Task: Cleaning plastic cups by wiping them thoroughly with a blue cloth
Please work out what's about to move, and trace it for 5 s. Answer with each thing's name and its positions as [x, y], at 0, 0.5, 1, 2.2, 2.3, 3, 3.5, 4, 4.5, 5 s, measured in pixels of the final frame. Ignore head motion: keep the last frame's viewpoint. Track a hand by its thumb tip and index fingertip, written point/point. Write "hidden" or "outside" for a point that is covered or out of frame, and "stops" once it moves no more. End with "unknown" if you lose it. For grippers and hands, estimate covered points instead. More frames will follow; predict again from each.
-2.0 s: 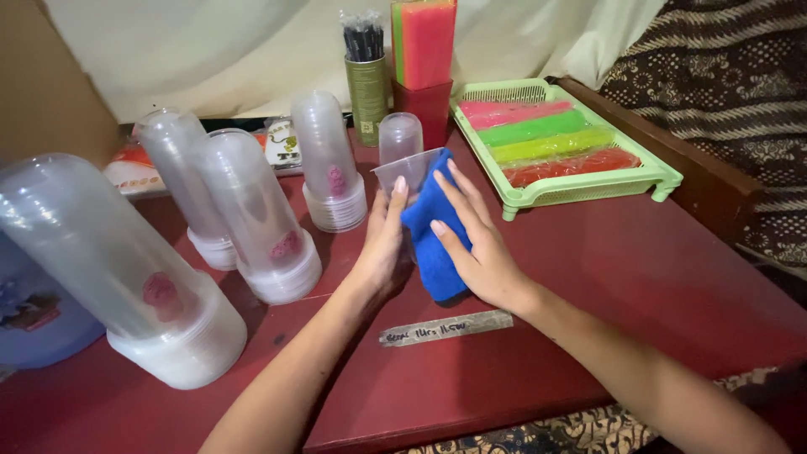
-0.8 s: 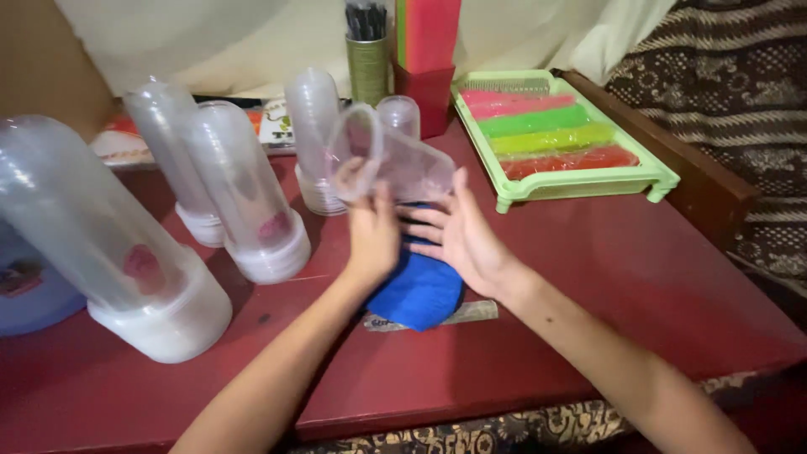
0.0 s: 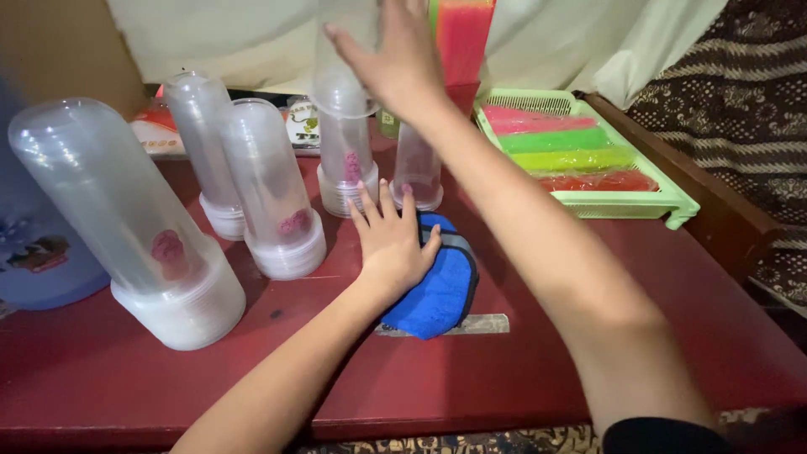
blue cloth: [435, 284] [435, 284] [435, 284] [435, 284] [435, 284] [410, 288] [454, 238] [447, 181] [453, 178] [462, 182]
clear plastic cup: [348, 53] [342, 130] stops
clear plastic cup: [417, 164] [417, 164] [413, 166] [447, 71] [436, 112] [392, 148] [380, 149] [413, 163] [432, 166] [438, 171]
left hand: [437, 229]/[406, 186] [446, 234]/[407, 190] [440, 238]/[415, 222] [453, 230]/[414, 187] [457, 221]/[413, 179] [426, 197]/[367, 151] [385, 150]/[358, 138] [446, 189]/[416, 149] [426, 180]/[406, 155] [424, 177]/[419, 151]
right hand: [327, 25]/outside [318, 126]/[344, 82] [385, 137]/[416, 103] [470, 30]/[498, 23] [477, 94]/[485, 102] [388, 330]/[393, 271] [453, 219]/[447, 203] [457, 199]/[458, 143] [465, 185]/[481, 134] [478, 181]/[485, 137]

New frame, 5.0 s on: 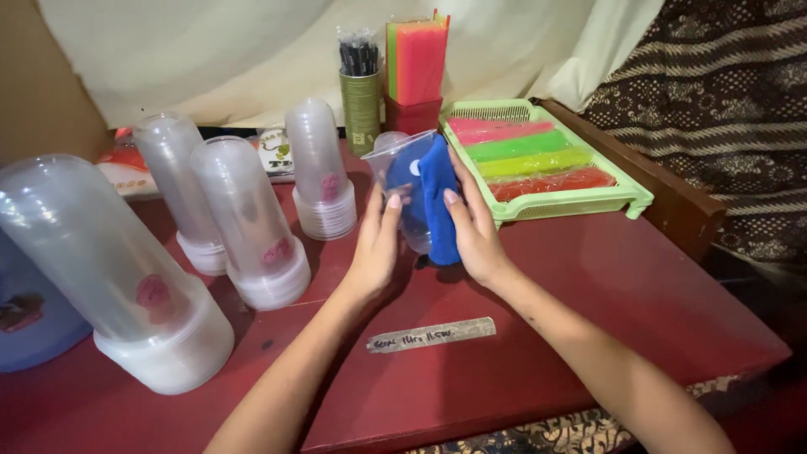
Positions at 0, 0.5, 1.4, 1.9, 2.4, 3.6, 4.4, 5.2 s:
blue cloth: [432, 195] [436, 200] [417, 215] [423, 213] [430, 207] [416, 217] [410, 224] [390, 288]
clear plastic cup: [409, 189] [405, 191] [387, 205] [390, 199] [396, 192] [381, 199] [366, 193] [342, 190]
left hand: [396, 194]/[389, 169] [379, 204]/[379, 179] [419, 211]/[389, 189] [406, 208]/[356, 171] [395, 205]/[358, 169] [403, 208]/[361, 175] [378, 169]/[335, 172] [358, 186]/[308, 171]
right hand: [448, 193]/[449, 151] [449, 193]/[445, 153] [428, 214]/[420, 172] [439, 210]/[430, 167] [437, 206]/[442, 155] [425, 219]/[420, 178] [418, 226]/[402, 187] [383, 334]/[363, 317]

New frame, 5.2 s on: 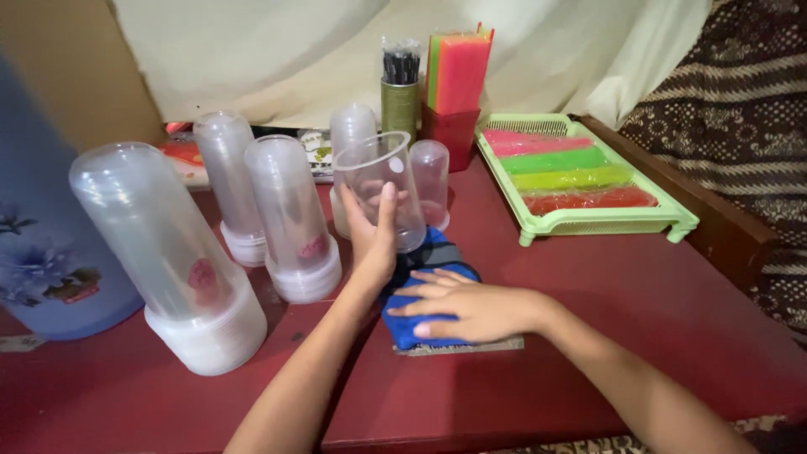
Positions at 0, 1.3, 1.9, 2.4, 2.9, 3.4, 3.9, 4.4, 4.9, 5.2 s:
clear plastic cup: [383, 193] [437, 197] [420, 187] [417, 185] [429, 171] [470, 169] [481, 201] [478, 179] [487, 208] [483, 144]
left hand: [400, 189]/[352, 173] [444, 221]/[416, 185] [409, 193]/[400, 177] [409, 192]/[409, 188] [420, 205]/[399, 171] [450, 226]/[407, 163] [438, 226]/[443, 180] [456, 232]/[450, 185] [456, 241]/[454, 199] [428, 240]/[400, 204]
right hand: [417, 335]/[396, 317] [486, 201]/[463, 203] [449, 226]/[471, 188] [441, 233]/[474, 195] [453, 224]/[472, 198] [465, 222]/[468, 191] [439, 243]/[433, 211] [465, 226]/[449, 206] [519, 170]/[515, 159] [486, 123]/[533, 85]

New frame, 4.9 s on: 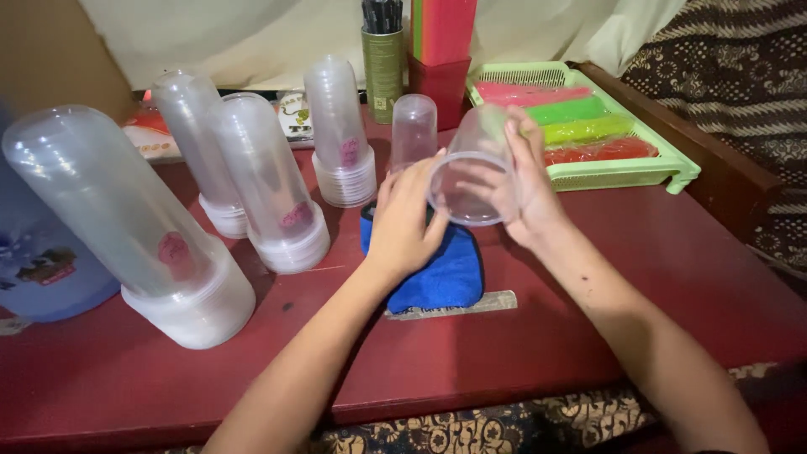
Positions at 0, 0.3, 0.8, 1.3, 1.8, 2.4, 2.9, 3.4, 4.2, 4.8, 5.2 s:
clear plastic cup: [479, 166] [471, 94] [327, 49] [333, 114] [334, 114] [344, 112] stops
clear plastic cup: [414, 134] [414, 134] [414, 134] [414, 134] [414, 134] [427, 131] [448, 123] [538, 58] [559, 153] [484, 144] [394, 157]
left hand: [447, 203]/[443, 158] [420, 205]/[388, 168] [426, 209]/[399, 174] [426, 211]/[397, 177] [422, 204]/[396, 184] [426, 197]/[387, 163] [438, 180]/[381, 129] [446, 191]/[396, 137] [432, 186]/[399, 160] [469, 203]/[420, 143] [389, 145]/[390, 144]
right hand: [512, 123]/[509, 111] [474, 69]/[526, 20] [306, 34]/outside [326, 112]/[333, 60] [326, 122]/[331, 66] [429, 102]/[452, 83] [492, 85]/[496, 76] [597, 10]/[610, 8] [607, 133]/[559, 141] [516, 167]/[481, 170] [442, 331]/[427, 262]

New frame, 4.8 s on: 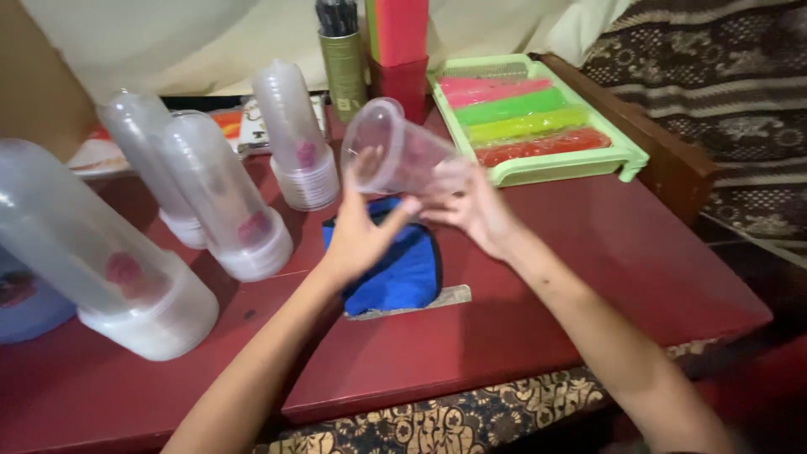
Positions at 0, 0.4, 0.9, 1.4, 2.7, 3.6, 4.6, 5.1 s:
blue cloth: [393, 261] [384, 266] [440, 173] [460, 196] [439, 209] [438, 211] [440, 208] [437, 201]
clear plastic cup: [401, 154] [347, 163] [334, 161] [397, 207] [406, 204] [404, 201] [399, 198] [407, 191]
left hand: [417, 203]/[369, 146] [340, 149]/[346, 146] [321, 141]/[336, 139] [420, 209]/[386, 161] [380, 185]/[383, 165] [383, 185]/[380, 152] [431, 205]/[379, 149] [417, 190]/[401, 157]
right hand: [467, 163]/[436, 168] [401, 324]/[387, 260] [475, 163]/[468, 160] [458, 186]/[467, 153] [455, 188]/[444, 161] [448, 188]/[439, 157] [458, 183]/[434, 170] [443, 189]/[446, 154]

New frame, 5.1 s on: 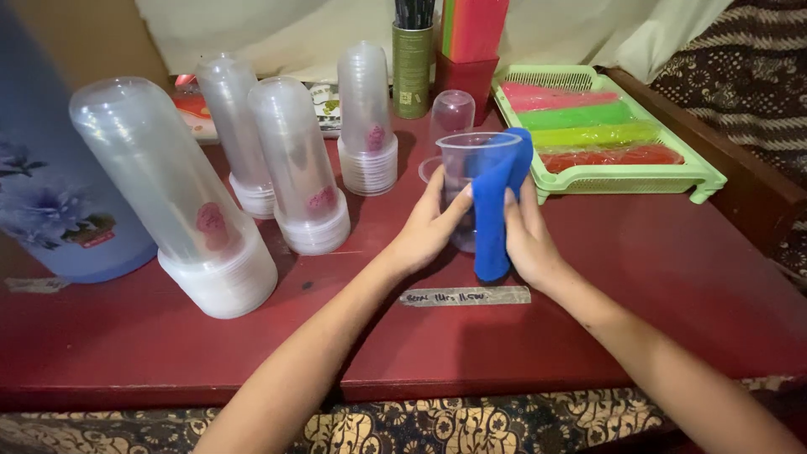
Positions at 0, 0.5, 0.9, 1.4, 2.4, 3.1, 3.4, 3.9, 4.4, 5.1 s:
blue cloth: [497, 202] [460, 191] [449, 220] [448, 215] [652, 122] [663, 128] [670, 128] [519, 192] [517, 191] [511, 153]
clear plastic cup: [474, 187] [439, 148] [479, 162] [478, 156] [486, 176] [487, 171] [475, 165] [484, 204] [480, 208] [466, 203]
left hand: [483, 187]/[465, 155] [444, 174]/[444, 178] [449, 191]/[447, 191] [452, 198]/[452, 194] [495, 211]/[472, 139] [497, 207]/[471, 133] [483, 199]/[452, 126] [498, 240]/[499, 167] [496, 239]/[489, 176] [471, 176]/[469, 165]
right hand: [507, 190]/[512, 155] [441, 268]/[436, 209] [434, 306]/[410, 265] [441, 272]/[436, 205] [673, 147]/[717, 142] [720, 145]/[684, 103] [689, 155]/[653, 90] [540, 230]/[513, 135] [540, 232]/[524, 139] [558, 172]/[550, 149]

